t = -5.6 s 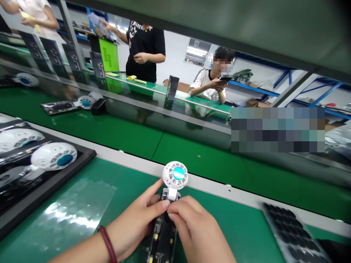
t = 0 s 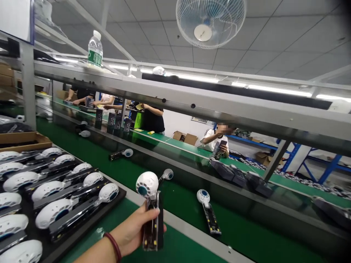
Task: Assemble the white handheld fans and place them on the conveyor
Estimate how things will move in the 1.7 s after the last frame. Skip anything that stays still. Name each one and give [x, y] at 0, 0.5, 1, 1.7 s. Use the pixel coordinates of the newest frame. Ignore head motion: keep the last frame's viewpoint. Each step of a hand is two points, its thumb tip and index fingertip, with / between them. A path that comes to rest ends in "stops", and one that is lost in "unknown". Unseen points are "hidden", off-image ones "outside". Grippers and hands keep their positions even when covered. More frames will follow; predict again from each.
white handheld fan with dark handle: [151, 210] [150, 242] [161, 254] [162, 258]
left hand: [159, 207]/[160, 210] [152, 215]/[160, 228] [162, 239]/[168, 241] [162, 244]/[167, 239]

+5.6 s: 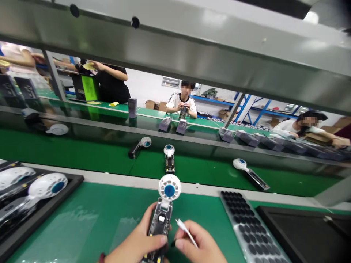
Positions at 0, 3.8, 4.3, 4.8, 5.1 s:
white handheld fan with dark handle: [163, 217] [160, 150] stops
white handheld fan with dark handle: [140, 147] [140, 147] [188, 155] [170, 213] [180, 219]
small white stick tool: hidden hidden hidden [194, 231] [204, 230]
left hand: [169, 235]/[161, 205] [175, 150]/[174, 148] [187, 161]/[185, 157] [176, 234]/[166, 214] [174, 260]/[170, 219]

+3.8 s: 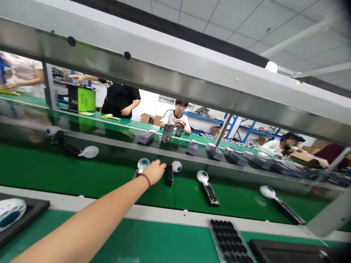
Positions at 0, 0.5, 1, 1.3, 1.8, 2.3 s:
white handheld fan with dark handle: [173, 172] [174, 177] [147, 254] outside outside outside
left hand: [164, 169]/[163, 166] [174, 182]/[173, 177] outside/[144, 254] outside/[148, 262] outside outside

